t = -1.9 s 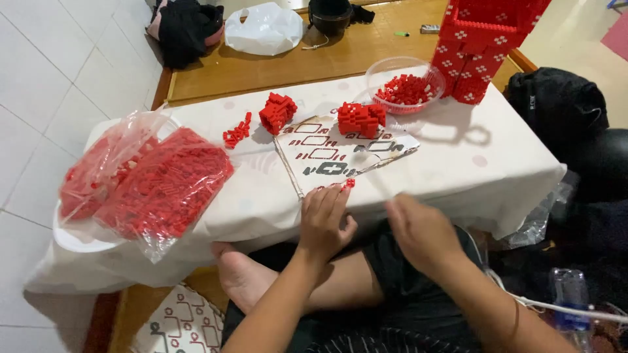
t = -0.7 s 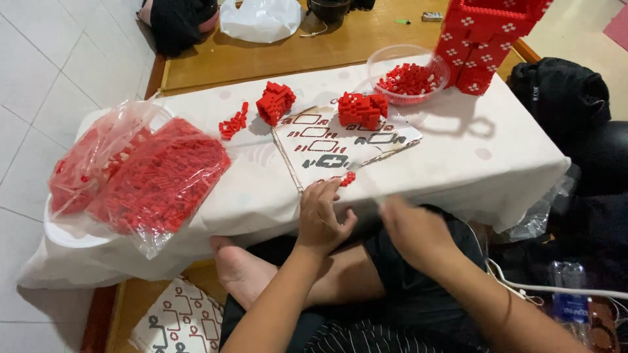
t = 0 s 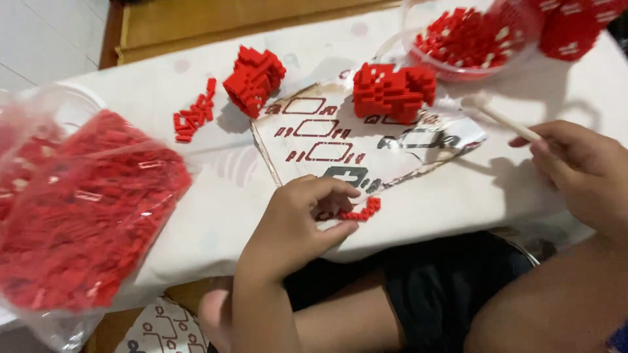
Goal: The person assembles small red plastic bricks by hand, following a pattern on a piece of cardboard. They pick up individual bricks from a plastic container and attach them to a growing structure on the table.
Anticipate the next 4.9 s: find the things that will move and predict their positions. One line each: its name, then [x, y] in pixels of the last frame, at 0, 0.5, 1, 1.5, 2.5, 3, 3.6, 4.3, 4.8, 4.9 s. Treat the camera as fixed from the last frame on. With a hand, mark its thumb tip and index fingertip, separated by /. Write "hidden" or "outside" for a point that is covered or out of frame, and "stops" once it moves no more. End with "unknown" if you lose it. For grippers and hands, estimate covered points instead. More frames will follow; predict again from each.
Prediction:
small white plastic mallet: [503, 120] [479, 133] stops
small L-shaped red brick strip: [362, 213] [362, 213] [358, 213] [346, 189] [351, 195] [349, 186] [336, 187] [338, 188] stops
left hand: [353, 225]/[356, 199] [327, 190]/[327, 173] [305, 163]/[318, 163] [311, 166]/[319, 162] [309, 168]/[321, 164] [338, 187]/[330, 163] [337, 200]/[328, 186] [338, 195]/[332, 191] stops
right hand: [532, 141]/[513, 144] [457, 175]/[470, 142] [366, 213]/[357, 193] [351, 181]/[345, 164] [354, 183]/[345, 169] [355, 186]/[342, 168] [498, 70]/[498, 68] [457, 44]/[473, 47] [469, 32]/[479, 34] [460, 45]/[485, 42]

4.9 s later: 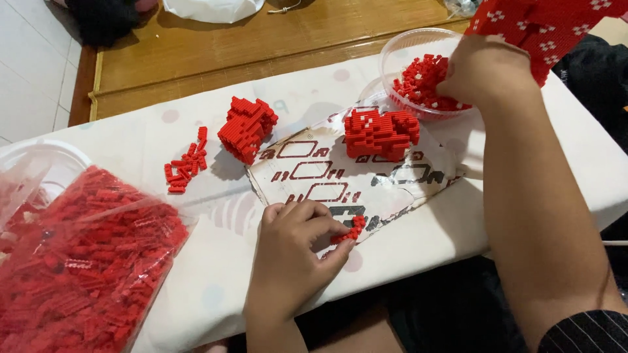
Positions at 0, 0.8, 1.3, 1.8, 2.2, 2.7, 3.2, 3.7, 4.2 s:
left hand: [351, 240]/[347, 237] [348, 239]/[347, 234] [348, 239]/[348, 234] [349, 239]/[349, 233] [354, 240]/[350, 234] [351, 239]/[349, 226] stops
right hand: [441, 91]/[462, 87] [444, 67]/[444, 65] [435, 74]/[427, 59] [421, 98]/[418, 101] [423, 89]/[417, 97] [380, 217]/[381, 216] [396, 220]/[393, 197] [414, 83]/[407, 81] [413, 85]/[410, 88]

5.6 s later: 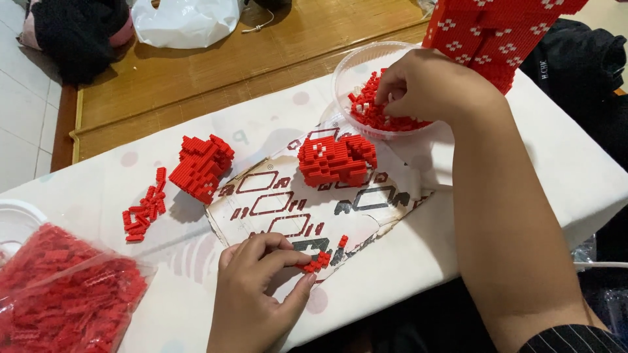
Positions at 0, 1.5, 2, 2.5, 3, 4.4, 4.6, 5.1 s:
right hand: [397, 107]/[384, 114] [395, 111]/[379, 115] [391, 117]/[378, 120] [393, 88]/[394, 74] [392, 90]/[391, 91] [381, 95]/[376, 97] [380, 104]/[372, 108] [381, 93]/[374, 93]

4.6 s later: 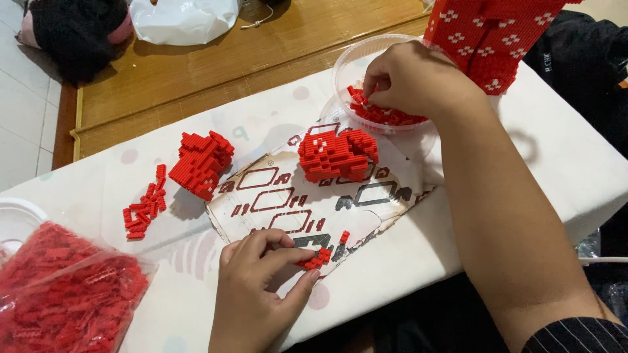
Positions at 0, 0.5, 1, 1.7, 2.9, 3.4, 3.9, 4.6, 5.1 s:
right hand: [381, 98]/[372, 103] [382, 88]/[375, 87] [388, 71]/[381, 73] [396, 66]/[389, 68] [375, 89]/[379, 91] [372, 103]/[369, 98] [373, 109]/[376, 101] [381, 84]/[375, 85] [413, 110]/[410, 112]

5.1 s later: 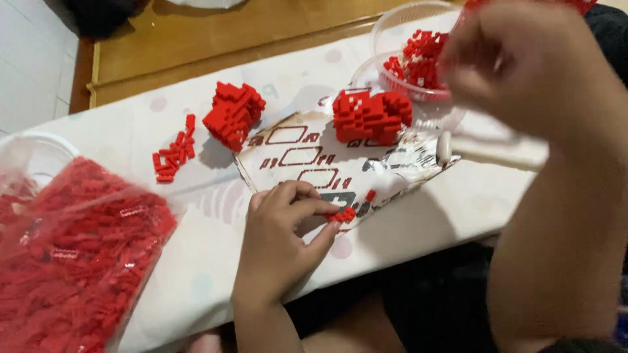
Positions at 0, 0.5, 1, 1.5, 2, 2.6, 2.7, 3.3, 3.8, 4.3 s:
small L-shaped red brick strip: [343, 215] [341, 210] [332, 217] [320, 199] [324, 199] [325, 203] [327, 204] [328, 207] stops
tiny red brick: hidden [361, 198] [347, 202] [335, 189] [339, 194] [338, 205] [339, 205] [357, 204] [351, 210] [346, 204]
left hand: [336, 225]/[338, 211] [333, 217]/[335, 203] [343, 220]/[332, 215] [321, 200]/[316, 191] [325, 203]/[323, 195] [320, 206]/[325, 194] [332, 209]/[328, 196] [331, 207]/[328, 199] stops
right hand: [456, 70]/[454, 71] [386, 214]/[382, 193] [360, 195]/[353, 191] [334, 197]/[344, 192] [352, 190]/[349, 185] [358, 194]/[346, 193] [359, 200]/[345, 198] [369, 200]/[361, 186] [356, 208]/[349, 204] [348, 197]/[347, 197]

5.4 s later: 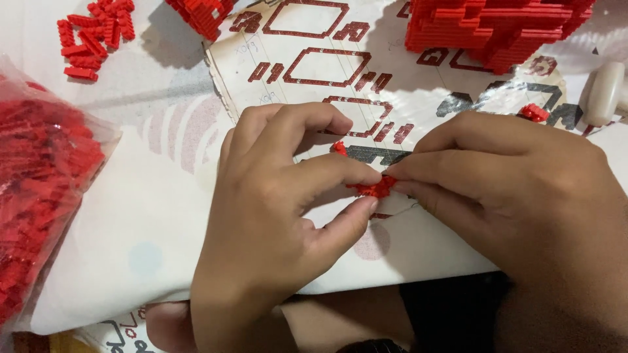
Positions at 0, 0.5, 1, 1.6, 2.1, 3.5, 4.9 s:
left hand: [372, 189]/[376, 180] [370, 185]/[373, 188] [360, 195]/[374, 183] [365, 192]/[376, 186] [359, 192]/[375, 186] [371, 197]/[354, 193] [363, 196]/[364, 185]
right hand: [405, 174]/[397, 169] [440, 170]/[431, 196] [430, 162]/[410, 190] [409, 164]/[401, 178] [427, 152]/[417, 191] [460, 189]/[394, 170] [445, 177]/[396, 173]

